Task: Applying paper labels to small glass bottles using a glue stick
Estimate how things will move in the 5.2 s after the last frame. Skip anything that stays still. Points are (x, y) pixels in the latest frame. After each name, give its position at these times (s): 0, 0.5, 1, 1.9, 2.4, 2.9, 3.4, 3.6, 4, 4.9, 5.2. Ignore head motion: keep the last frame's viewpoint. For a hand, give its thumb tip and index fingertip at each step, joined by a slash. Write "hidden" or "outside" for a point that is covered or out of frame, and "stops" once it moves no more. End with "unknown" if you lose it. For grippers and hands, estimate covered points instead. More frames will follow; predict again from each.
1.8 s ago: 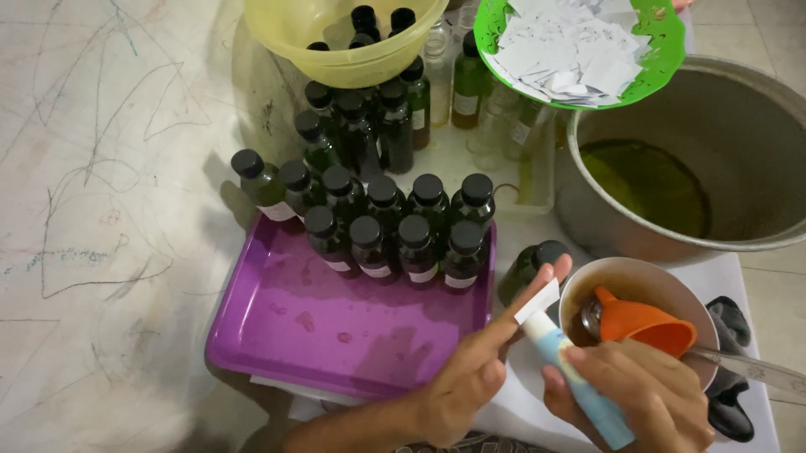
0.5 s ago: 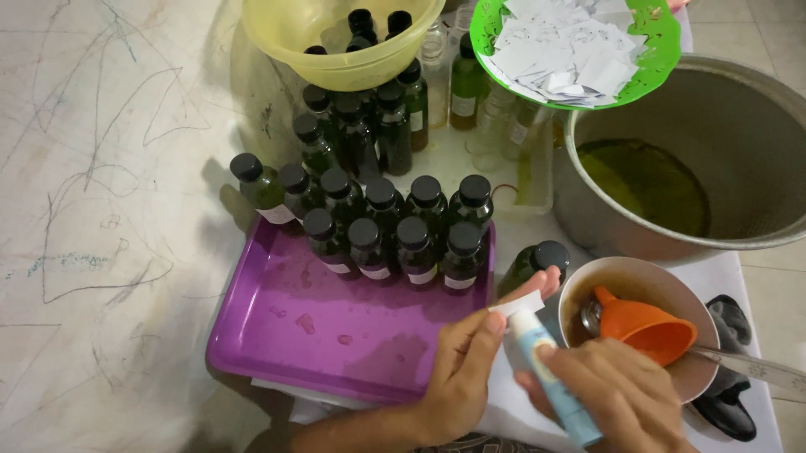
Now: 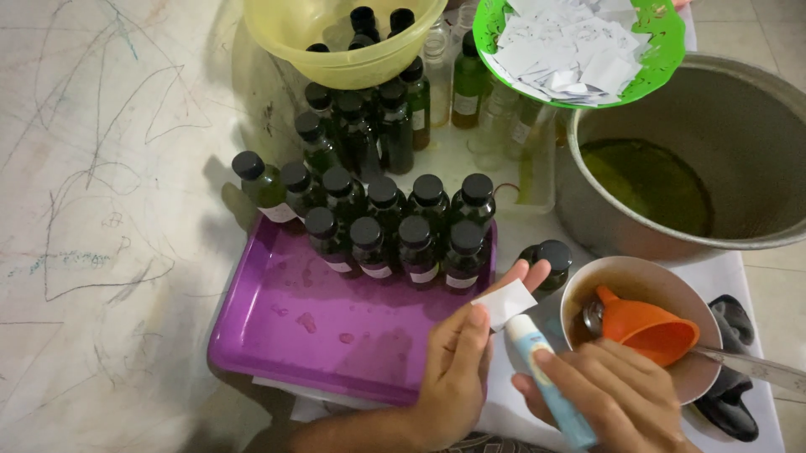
blue glue stick: (550, 380) (546, 381) (579, 372) (615, 392) (608, 380) (602, 374) (586, 387) (610, 367) (597, 378) (605, 380) (584, 388)
white paper label: (505, 303) (508, 300) (506, 313) (505, 310) (517, 323) (521, 323) (518, 330) (526, 323) hidden hidden hidden
left hand: (482, 310)/(527, 269) (488, 307)/(533, 271) (486, 312)/(532, 287) (480, 303)/(528, 286) (499, 324)/(554, 300) (507, 331)/(558, 301) (515, 337)/(560, 301) (519, 333)/(562, 301) (523, 340)/(554, 293) (533, 345)/(554, 290) (551, 367)/(558, 288)
right hand: (511, 370)/(541, 349) (510, 368)/(535, 349) (544, 361)/(571, 345) (599, 397)/(624, 375) (573, 372)/(610, 357) (562, 358)/(598, 346) (547, 377)/(578, 359) (573, 355)/(612, 344) (558, 371)/(593, 345) (566, 381)/(597, 343) (560, 404)/(577, 357)

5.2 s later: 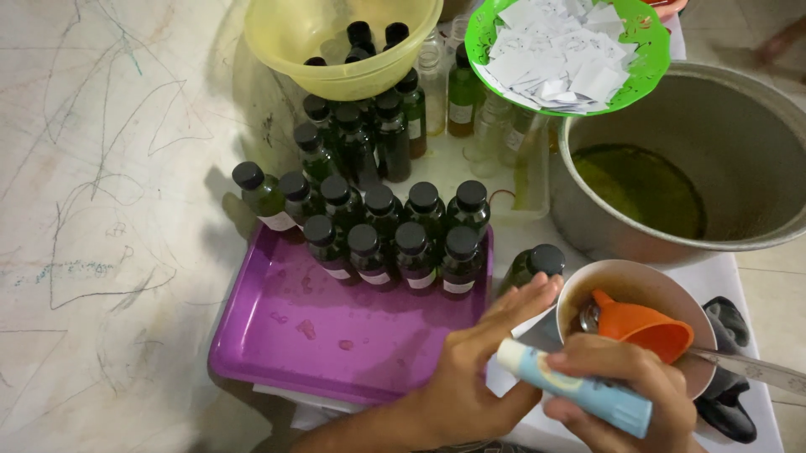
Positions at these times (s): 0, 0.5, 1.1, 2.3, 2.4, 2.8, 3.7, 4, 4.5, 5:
blue glue stick: (576, 388) (582, 371) (589, 360) (592, 375) (577, 366) (550, 383) (624, 365) (673, 333) (600, 351) (635, 335)
white paper label: hidden (525, 312) (520, 317) (516, 316) (515, 316) (516, 306) (510, 317) (507, 312) (527, 324) (542, 324)
left hand: (542, 367)/(548, 290) (519, 360)/(541, 277) (531, 351)/(545, 280) (501, 345)/(541, 286) (504, 351)/(540, 283) (484, 355)/(533, 274) (451, 334)/(535, 280) (457, 376)/(518, 269) (488, 427)/(528, 281) (571, 442)/(510, 275)
right hand: (553, 404)/(568, 357) (546, 371)/(576, 341) (554, 346)/(591, 331) (555, 366)/(588, 351) (542, 357)/(572, 339) (518, 386)/(549, 366) (599, 366)/(627, 340) (639, 328)/(632, 324) (526, 332)/(552, 338) (581, 319)/(581, 323)

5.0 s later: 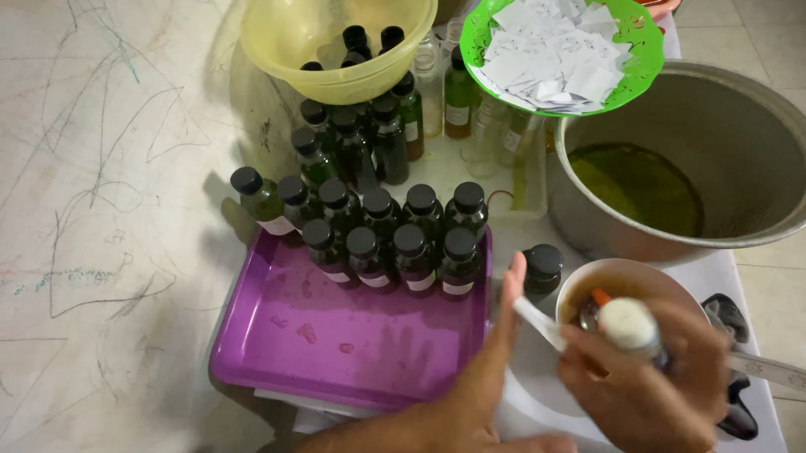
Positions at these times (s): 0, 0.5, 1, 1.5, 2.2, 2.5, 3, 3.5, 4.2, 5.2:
blue glue stick: (633, 332) (653, 247) (702, 245) (737, 247) (708, 249) (660, 249) (590, 292) stops
white paper label: (540, 323) (613, 266) (652, 268) (697, 267) (676, 267) (628, 289) (541, 334) (532, 331) stops
black-capped bottle of green liquid: (531, 276) (531, 276) (535, 289) (543, 309) (512, 317) (498, 298) (515, 292) (516, 294) stops
left hand: (570, 440)/(507, 275) (541, 342)/(514, 258) (546, 312)/(520, 261) (523, 318)/(515, 263) (490, 303)/(525, 268) (455, 283)/(517, 282) (474, 289)/(512, 270) (500, 330)/(522, 273) (523, 334)/(523, 273) (523, 334)/(522, 275)
right hand: (579, 317)/(579, 321) (631, 280)/(629, 293) (673, 288)/(678, 293) (713, 291)/(722, 285) (688, 289)/(698, 286) (653, 302)/(647, 292) (566, 331)/(568, 338) (557, 327)/(559, 334) (556, 326)/(562, 335) (551, 323)/(567, 338)

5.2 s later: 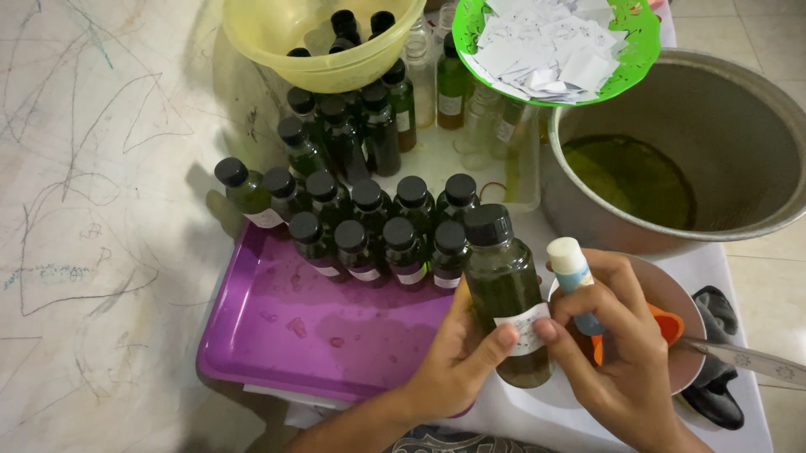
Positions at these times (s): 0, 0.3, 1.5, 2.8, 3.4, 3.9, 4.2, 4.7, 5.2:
blue glue stick: (577, 286) (571, 287) (572, 281) (574, 273) (573, 277) (572, 275) (571, 269) (570, 271) (592, 260)
white paper label: (523, 330) (523, 332) (520, 335) (518, 318) (518, 320) (522, 327) (522, 323) (526, 329) (544, 350)
black-capped bottle of green liquid: (508, 297) (508, 299) (509, 302) (511, 297) (511, 299) (514, 304) (513, 299) (517, 304) (533, 319)
left hand: (513, 330)/(513, 269) (510, 330)/(514, 266) (511, 331)/(519, 277) (515, 332)/(526, 268) (515, 341)/(521, 271) (521, 350)/(526, 272) (521, 350)/(522, 271) (524, 349)/(527, 271) (545, 388)/(546, 289)
right hand: (542, 319)/(558, 333) (543, 322)/(560, 338) (543, 321)/(567, 329) (546, 316)/(562, 315) (554, 322)/(555, 321) (551, 322)/(558, 312) (587, 308)/(556, 305) (564, 316)/(557, 309) (601, 316)/(572, 292)

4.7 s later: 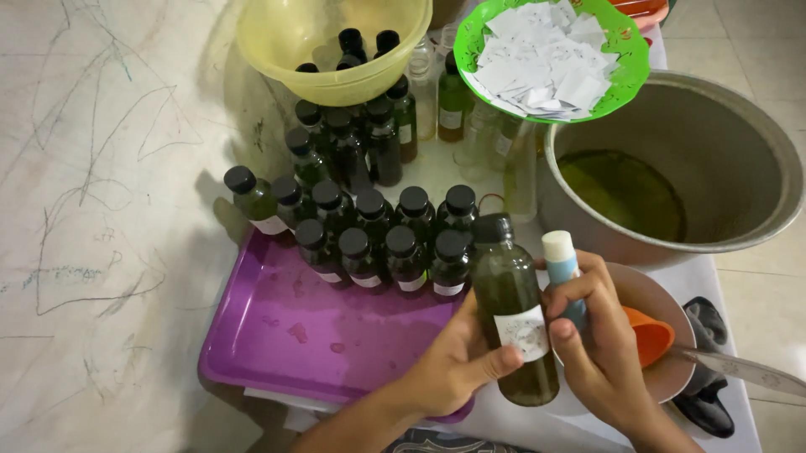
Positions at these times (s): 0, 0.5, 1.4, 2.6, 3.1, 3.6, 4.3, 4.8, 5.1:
blue glue stick: (564, 279) (585, 269) (628, 274) (628, 267) (667, 270) (686, 270) (681, 271) (668, 268) (667, 268)
white paper label: (523, 335) (539, 355) (262, 260) (292, 272) stops
black-capped bottle of green liquid: (514, 311) (528, 325) (230, 233) (273, 261) stops
green basket of paper labels: (550, 57) (550, 57) (550, 57) (550, 57) (550, 57) (554, 59) (422, 43) (319, 29) (330, 24)
left hand: (520, 353)/(524, 279) (540, 391)/(542, 296) (257, 232)/(226, 207) (286, 279)/(220, 214) (396, 178)/(387, 106) (488, 87)/(452, 73) outside (265, 53)/(254, 55) (274, 49)/(224, 47)
right hand: (558, 321)/(552, 316) (593, 321)/(566, 299) (631, 346)/(597, 303) (620, 288)/(591, 279) (635, 288)/(687, 293) (656, 290)/(693, 296) (648, 294)/(693, 297) (634, 289)/(685, 291) (638, 289)/(687, 294)

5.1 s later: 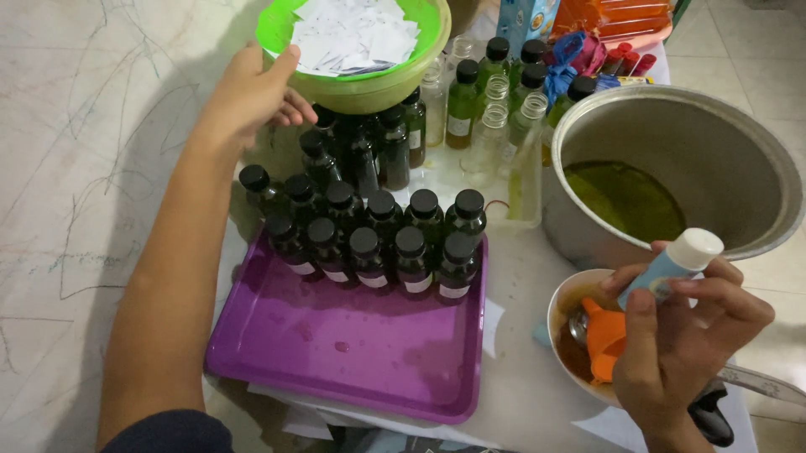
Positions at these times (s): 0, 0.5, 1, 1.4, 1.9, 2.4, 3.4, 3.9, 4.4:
blue glue stick: (670, 269) (708, 281) (715, 274) (715, 266) (732, 275) (727, 276) (693, 260) (691, 260) (701, 257)
black-capped bottle of green liquid: (526, 96) (526, 96) (525, 122) (547, 59) (549, 171) (523, 290) (517, 279) stops
left hand: (294, 52)/(245, 49) (484, 17)/(484, 6) (548, 83)/(545, 55) (543, 58)/(547, 59) (540, 140)/(603, 73) (488, 281)/(558, 264) unknown
right hand: (642, 289)/(690, 293) (678, 300)/(729, 304) (681, 291)/(737, 297) (684, 296)/(743, 288) (697, 305)/(755, 300) (692, 297)/(744, 298) (666, 285)/(711, 284) (664, 283)/(709, 284) (692, 274)/(675, 274)

